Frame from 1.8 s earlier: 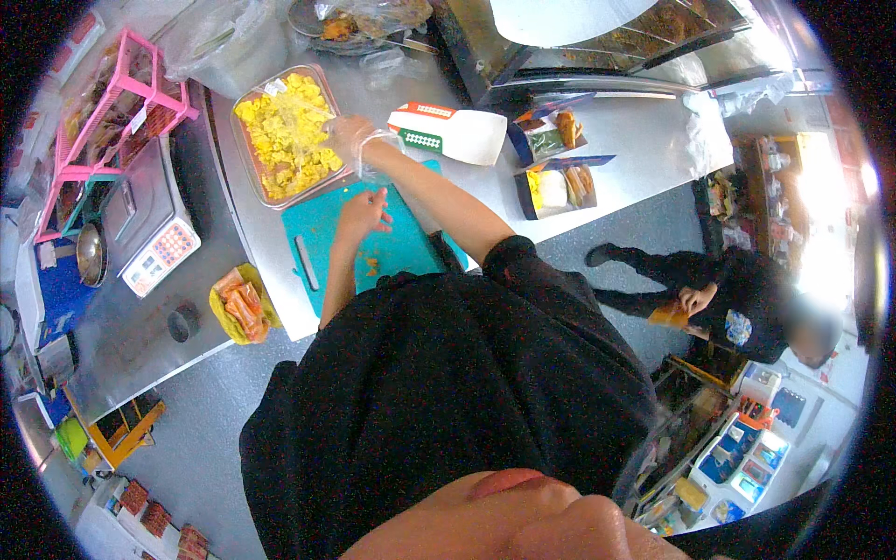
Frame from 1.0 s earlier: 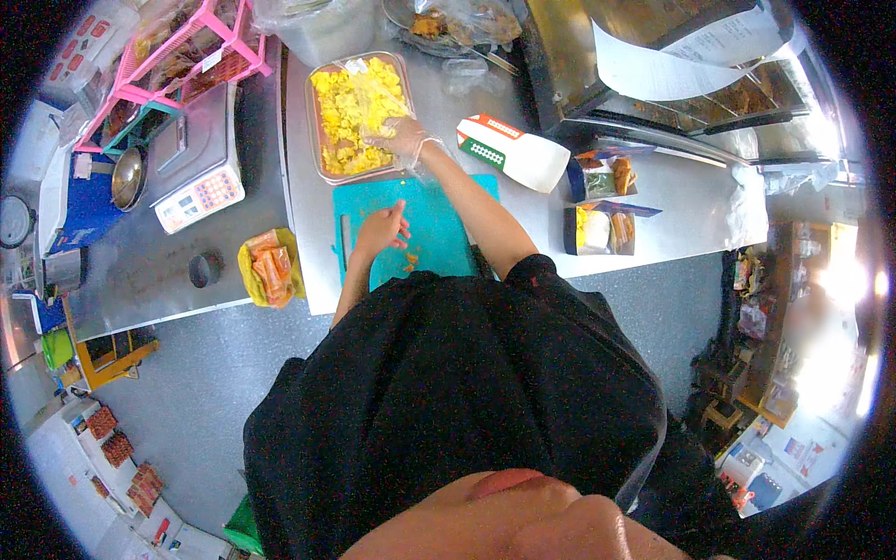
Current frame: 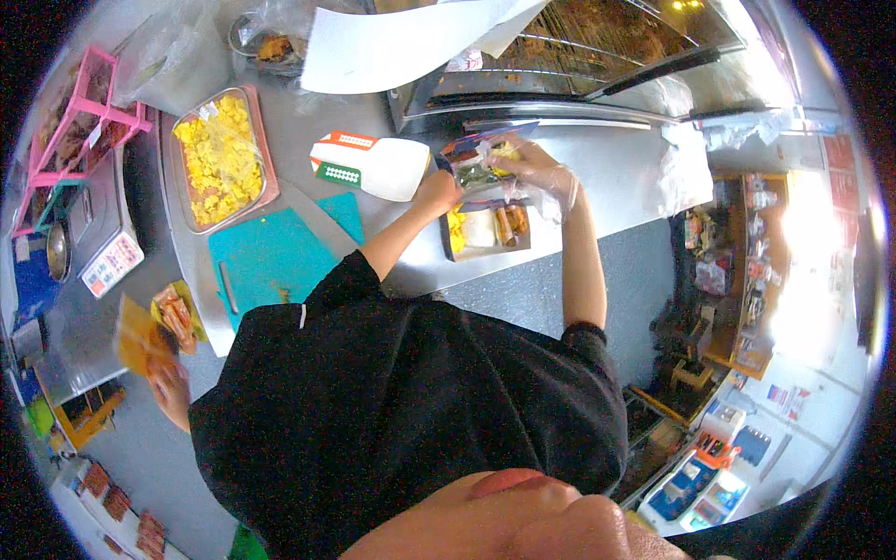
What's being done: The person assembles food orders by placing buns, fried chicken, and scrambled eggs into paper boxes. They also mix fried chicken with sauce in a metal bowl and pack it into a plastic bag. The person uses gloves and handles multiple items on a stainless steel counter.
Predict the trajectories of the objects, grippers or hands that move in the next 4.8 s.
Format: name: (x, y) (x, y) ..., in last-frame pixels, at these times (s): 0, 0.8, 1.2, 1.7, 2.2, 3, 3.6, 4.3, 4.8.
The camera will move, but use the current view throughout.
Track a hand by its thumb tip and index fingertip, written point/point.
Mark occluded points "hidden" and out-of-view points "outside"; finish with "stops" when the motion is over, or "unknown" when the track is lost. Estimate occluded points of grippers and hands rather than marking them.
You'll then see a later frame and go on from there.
steel bowl with spoon: (57, 252) (57, 252) (57, 252) (57, 252) (57, 252) (46, 259) (72, 339) stops
steel mixing bowl with sauce: hidden hidden hidden hidden hidden (58, 254) (51, 262) (41, 264) (60, 271)
small dark round cup: hidden hidden hidden (286, 163) (237, 176) hidden hidden hidden (234, 174)
portion of scrambled egg: (501, 151) (450, 178) (451, 174) hidden hidden hidden hidden hidden hidden
left hand: (465, 188)/(444, 194) (445, 190)/(436, 191) (457, 191)/(447, 200) (394, 254)/(398, 244) (140, 302)/(143, 298) (46, 274)/(51, 273) (87, 361)/(89, 358) (78, 363)/(83, 368) (65, 313)/(75, 294)
right hand: (483, 161)/(482, 149) (460, 179)/(443, 162) (469, 186)/(454, 163) (288, 184)/(271, 157) (230, 189)/(228, 164) (88, 238)/(90, 223) (53, 233)/(57, 223) (47, 232)/(51, 222) (87, 229)/(94, 218)

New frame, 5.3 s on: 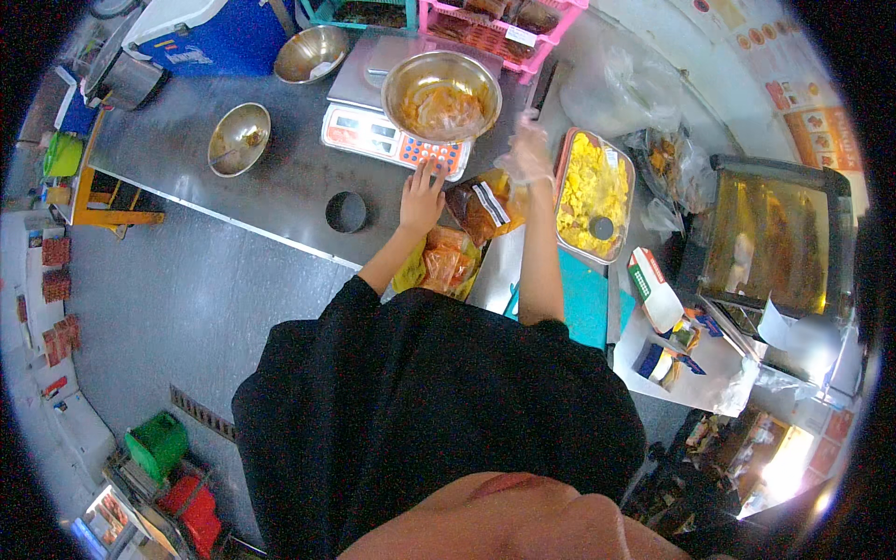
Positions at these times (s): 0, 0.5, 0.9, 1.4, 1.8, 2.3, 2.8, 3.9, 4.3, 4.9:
steel mixing bowl with sauce: (441, 97) (441, 97) (441, 97) (462, 97) (454, 88) (623, 256) (699, 337) (720, 359) (719, 366) (694, 401)
handful of fried chicken: hidden hidden hidden hidden hidden hidden hidden hidden (782, 350) (710, 385)
left hand: (442, 193)/(446, 163) (445, 194)/(453, 164) (442, 191)/(447, 159) (466, 170)/(467, 151) (467, 103)/(465, 97) (585, 272)/(579, 250) (654, 348)/(647, 334) (675, 364)/(668, 361) (678, 367)/(669, 364) (651, 402)/(643, 394)
right hand: (506, 127)/(518, 125) (560, 213)/(556, 218) (572, 232)/(576, 220) (599, 275)/(604, 268) (651, 313)/(644, 311) (781, 345)/(786, 338) (803, 282)/(805, 268) (797, 294)/(800, 282) (778, 353)/(782, 341) (719, 374)/(708, 362)

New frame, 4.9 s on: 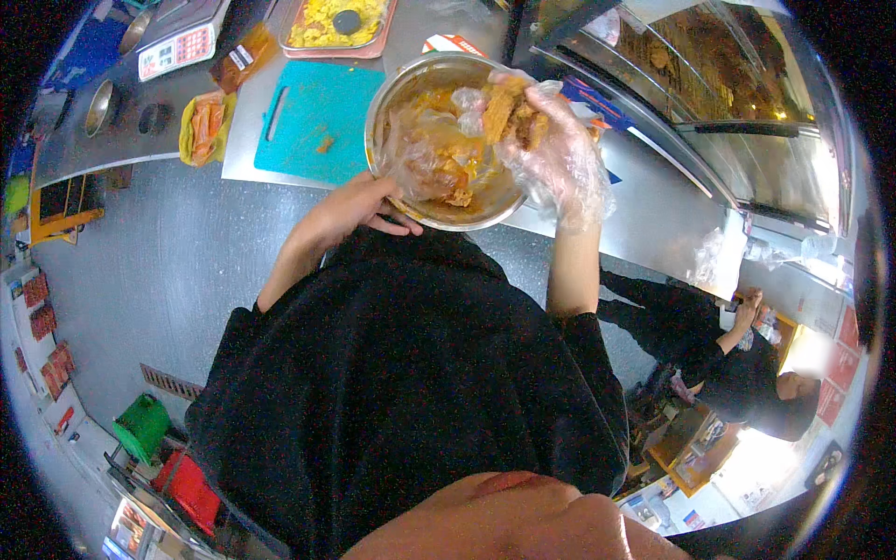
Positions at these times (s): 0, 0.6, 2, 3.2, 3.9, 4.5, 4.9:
steel mixing bowl with sauce: (451, 141) (442, 138) (450, 94) (176, 15) (171, 2) outside outside
handful of fried chicken: (512, 112) (473, 122) (454, 80) (174, 14) (169, 4) outside outside
left hand: (404, 184)/(415, 184) (391, 184)/(403, 175) (406, 145)/(421, 143) (173, 38)/(193, 32) (182, 10)/(197, 17) outside (220, 19)/(226, 12)
right hand: (539, 92)/(501, 79) (546, 97)/(510, 91) (734, 29)/(737, 21) (265, 19)/(289, 3) (219, 25)/(236, 12) (287, 13)/(306, 0) (665, 81)/(684, 84)

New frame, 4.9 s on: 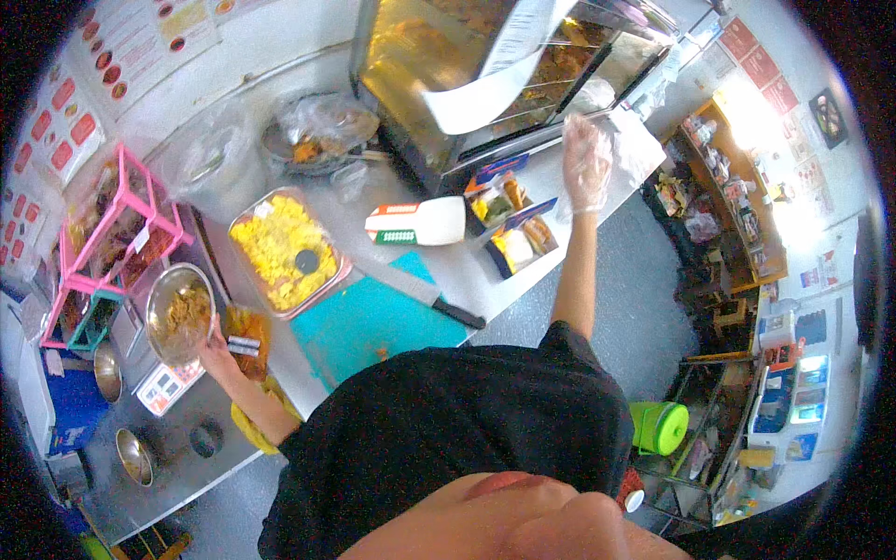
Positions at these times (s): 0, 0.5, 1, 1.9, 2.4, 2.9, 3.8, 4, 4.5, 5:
steel mixing bowl with sauce: (179, 314) (343, 276) (383, 304) (414, 299) (278, 345) (159, 333) (158, 331) (164, 330) (283, 288) (487, 231)
handful of fried chicken: (189, 308) (349, 267) (387, 295) (415, 288) (282, 339) hidden hidden hidden hidden hidden
left hand: (207, 330)/(203, 321) (367, 318)/(352, 304) (413, 344)/(404, 341) (431, 339)/(430, 331) (300, 370)/(306, 357) (175, 341)/(184, 338) (178, 329)/(182, 322) (187, 333)/(189, 323) (307, 337)/(311, 331) (477, 282)/(468, 278)
right hand: (568, 133)/(573, 121) (539, 30)/(529, 22) (525, 24)/(516, 16) (563, 151)/(549, 131) (434, 255)/(420, 239) (378, 275)/(375, 262) (381, 288)/(378, 271) (413, 279)/(410, 264) (555, 157)/(555, 139) (550, 35)/(540, 22)

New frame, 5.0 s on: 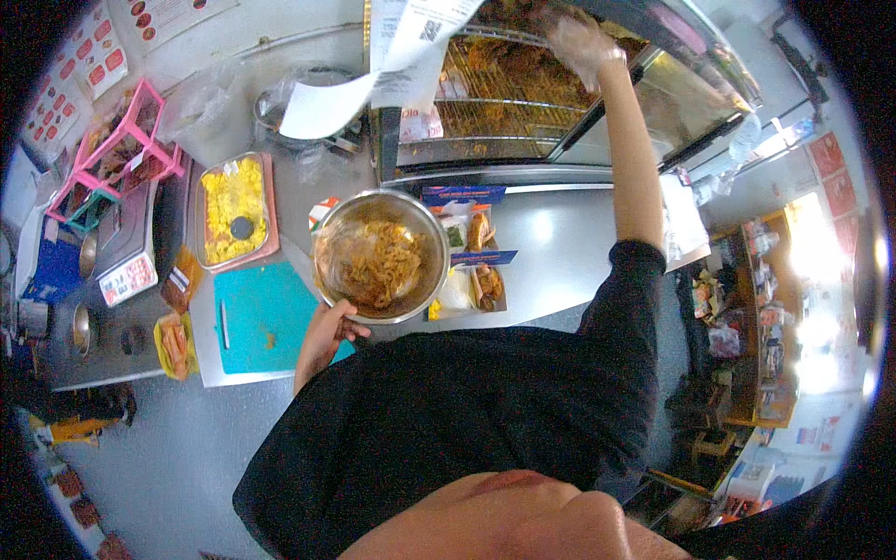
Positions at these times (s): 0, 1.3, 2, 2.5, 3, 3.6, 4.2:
steel mixing bowl with sauce: (381, 256) (296, 285) (114, 244) (106, 236) (111, 233) (139, 252) (323, 385)
sliding glass warmer door: (665, 119) (665, 119) (665, 119) (665, 119) (665, 119) (665, 119) (675, 151)
left hand: (349, 308)/(352, 301) (295, 334)/(304, 329) (117, 260)/(129, 253) (122, 248)/(131, 272) (127, 234)/(135, 249) (153, 266)/(156, 258) (342, 412)/(344, 402)
right hand: (553, 37)/(545, 20) (330, 251)/(315, 222) (218, 263)/(219, 247) (226, 260)/(222, 243) (288, 242)/(299, 227) (555, 85)/(579, 69) (555, 123)/(553, 115)

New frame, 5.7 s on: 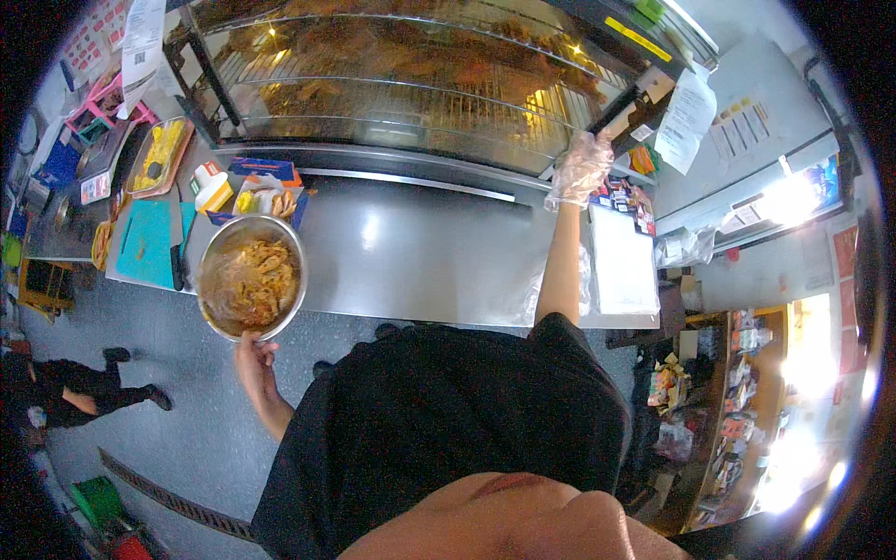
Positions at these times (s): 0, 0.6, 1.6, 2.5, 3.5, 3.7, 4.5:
steel mixing bowl with sauce: (252, 277) (365, 236) (400, 232) (416, 209) (365, 245) (370, 244) (380, 248)
sliding glass warmer door: (518, 98) (456, 91) stops
left hand: (246, 330)/(254, 330) (341, 285)/(344, 282) (367, 274)/(367, 271) (383, 248)/(386, 247) (350, 289)/(348, 283) (357, 283)/(355, 277) (412, 331)/(412, 326)
right hand: (581, 138)/(592, 135) (613, 73)/(626, 69) (607, 54)/(622, 61) (585, 61)/(595, 58) (608, 45)/(618, 32) (592, 57)/(608, 44) (451, 281)/(444, 269)

